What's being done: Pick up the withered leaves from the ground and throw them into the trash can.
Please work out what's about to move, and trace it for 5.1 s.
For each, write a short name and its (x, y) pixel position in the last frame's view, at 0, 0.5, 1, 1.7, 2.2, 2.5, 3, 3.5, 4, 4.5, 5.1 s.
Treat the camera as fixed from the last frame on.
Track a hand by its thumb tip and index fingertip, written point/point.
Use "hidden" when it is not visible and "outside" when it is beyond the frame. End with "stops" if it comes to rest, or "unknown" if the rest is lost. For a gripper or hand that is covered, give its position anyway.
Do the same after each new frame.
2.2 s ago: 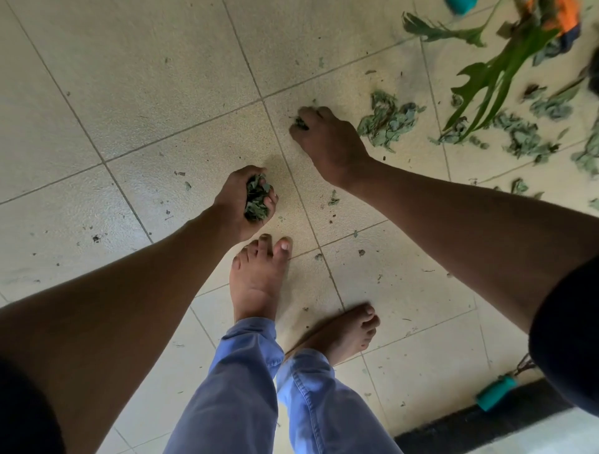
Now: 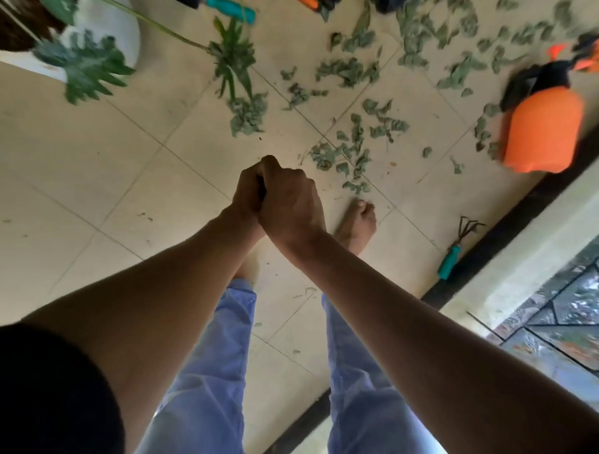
handful of withered leaves: hidden hidden (335, 161) (325, 180) (319, 192) (318, 194) (319, 180) (313, 169) (310, 172) (301, 179) (286, 190)
strip of withered leaves: (354, 139) (354, 139) hidden hidden (351, 160) (353, 162) (351, 155) hidden hidden hidden hidden
clump of withered leaves: (324, 155) (324, 155) (324, 155) (324, 155) (324, 155) (324, 155) (324, 155) (324, 155) (324, 155) (324, 155) (310, 160)
right hand: (278, 191)/(267, 176) (343, 168)/(334, 172) (385, 143)/(368, 129) (355, 176)/(341, 128) (362, 169)/(353, 149) (362, 162)/(355, 160) (332, 167)/(338, 158) (326, 173)/(316, 170) (327, 170)/(323, 173) (333, 169)/(330, 148) (316, 168)/(309, 151)

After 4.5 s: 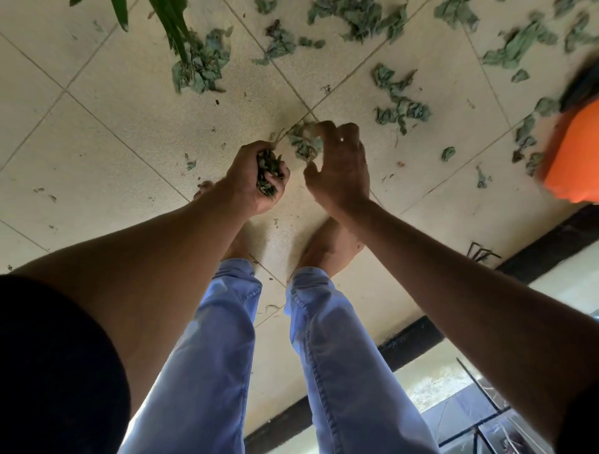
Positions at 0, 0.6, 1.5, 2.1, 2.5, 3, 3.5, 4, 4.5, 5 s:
handful of withered leaves: (269, 172) (248, 185) (231, 184) (228, 177) (243, 177) (262, 180) (272, 193) (292, 178) (316, 148) (319, 150)
clump of withered leaves: (303, 140) (289, 144) (235, 151) hidden hidden hidden hidden hidden hidden hidden
small sprig of withered leaves: (349, 190) (349, 190) (349, 190) (349, 190) (349, 190) (335, 189) (322, 188) (312, 155) hidden hidden
curled cluster of withered leaves: (400, 98) (400, 98) (400, 98) (400, 98) (400, 98) (400, 98) (400, 98) (400, 98) (400, 98) (389, 91)
left hand: (278, 150)/(273, 157) (257, 162)/(251, 171) (238, 157)/(235, 160) (239, 147)/(233, 165) (252, 146)/(254, 160) (270, 149)/(262, 160) (286, 164)/(276, 174) (305, 154)/(313, 158) (328, 121)/(328, 128) (332, 126)/(321, 132)
right hand: (316, 165)/(317, 133) (297, 157)/(289, 130) (224, 171)/(228, 160) (234, 180)/(225, 161) (247, 157)/(248, 166) (334, 181)/(348, 166) (337, 190)/(326, 186) (306, 164)/(295, 160) (352, 132)/(339, 113) (400, 116)/(405, 89)

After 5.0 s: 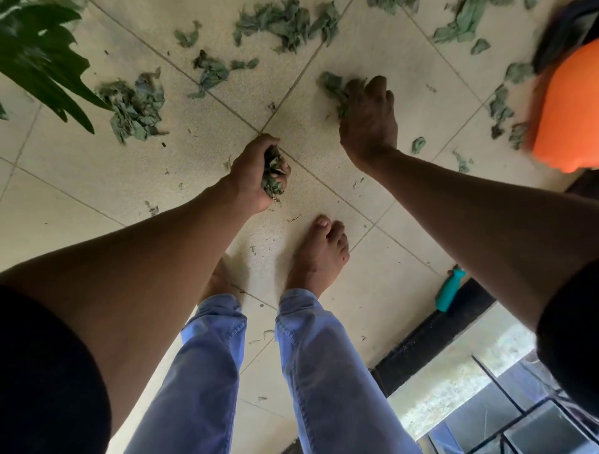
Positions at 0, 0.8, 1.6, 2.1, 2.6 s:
handful of withered leaves: (272, 173) (267, 188) (303, 184) (323, 181) (322, 184)
curled cluster of withered leaves: (339, 94) (271, 177) hidden hidden hidden
small withered leaf bits: (418, 145) (418, 145) (418, 145) (418, 145) (399, 149)
left hand: (281, 145)/(269, 155) (280, 166)/(270, 178) unknown
right hand: (354, 118)/(353, 90) (277, 194)/(271, 195) (340, 175)/(327, 160) (424, 174)/(447, 150) (403, 159)/(399, 142)

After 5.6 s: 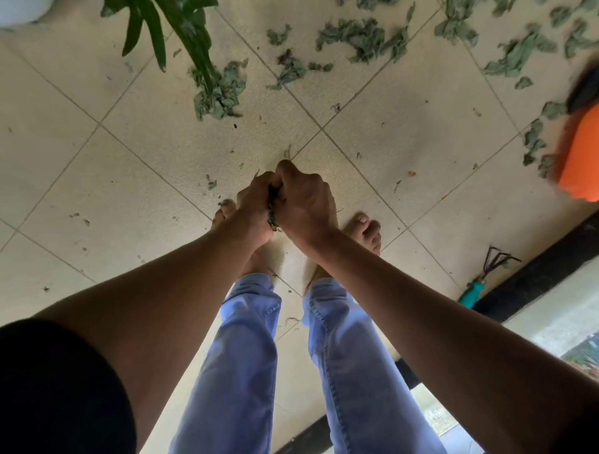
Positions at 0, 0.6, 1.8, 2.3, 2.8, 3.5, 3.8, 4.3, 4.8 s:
handful of withered leaves: (272, 204) (248, 199) (240, 194) (233, 198) (226, 202) (215, 209) (117, 162) outside outside
round pile of withered leaves: (220, 91) (220, 91) (220, 91) (220, 91) (229, 109) (129, 200) hidden hidden hidden
left hand: (284, 178)/(285, 187) (252, 176)/(242, 184) (222, 177)/(231, 180) unknown
right hand: (287, 195)/(279, 187) (302, 163)/(290, 145) (216, 178)/(218, 191) (232, 116)/(180, 90) (247, 113)/(237, 113) (112, 223)/(107, 215) outside unknown

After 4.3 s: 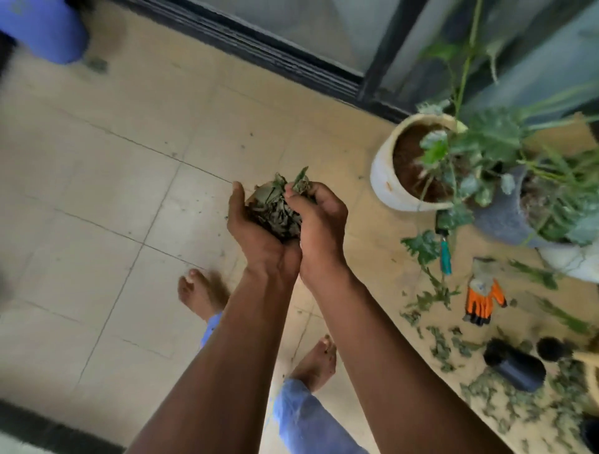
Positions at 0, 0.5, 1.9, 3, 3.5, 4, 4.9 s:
handful of withered leaves: (276, 207) (149, 141) outside outside hidden hidden hidden
left hand: (245, 184)/(280, 184) (28, 78)/(38, 70) outside (146, 131)/(155, 139) (270, 239)/(268, 245) (416, 370)/(397, 362) (463, 381)/(450, 379)
right hand: (285, 196)/(284, 198) (52, 88)/(63, 86) outside (175, 130)/(174, 139) (304, 242)/(303, 248) (403, 382)/(396, 378) (474, 395)/(484, 381)

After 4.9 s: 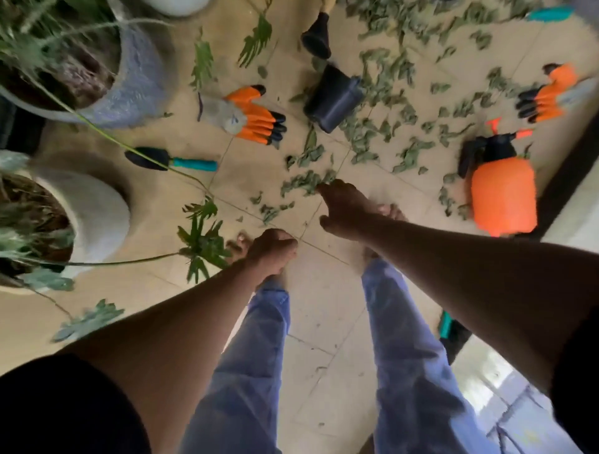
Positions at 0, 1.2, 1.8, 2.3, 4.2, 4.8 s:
bunch of withered leaves: (314, 182) (322, 178) (307, 210) (296, 223) (266, 237) (250, 252)
small curled withered leaf: (256, 198) (256, 198) (256, 198) (256, 198) (256, 198) (254, 229)
left hand: (296, 246)/(296, 253) (304, 222)/(308, 221) (302, 197)/(315, 198) (297, 208)/(298, 210) (258, 229)/(260, 232) (243, 239)/(244, 245)
right hand: (324, 218)/(318, 190) (332, 175)/(324, 177) (312, 206)/(309, 200) (302, 210)/(299, 214) (262, 218)/(258, 217) (260, 225)/(236, 216)

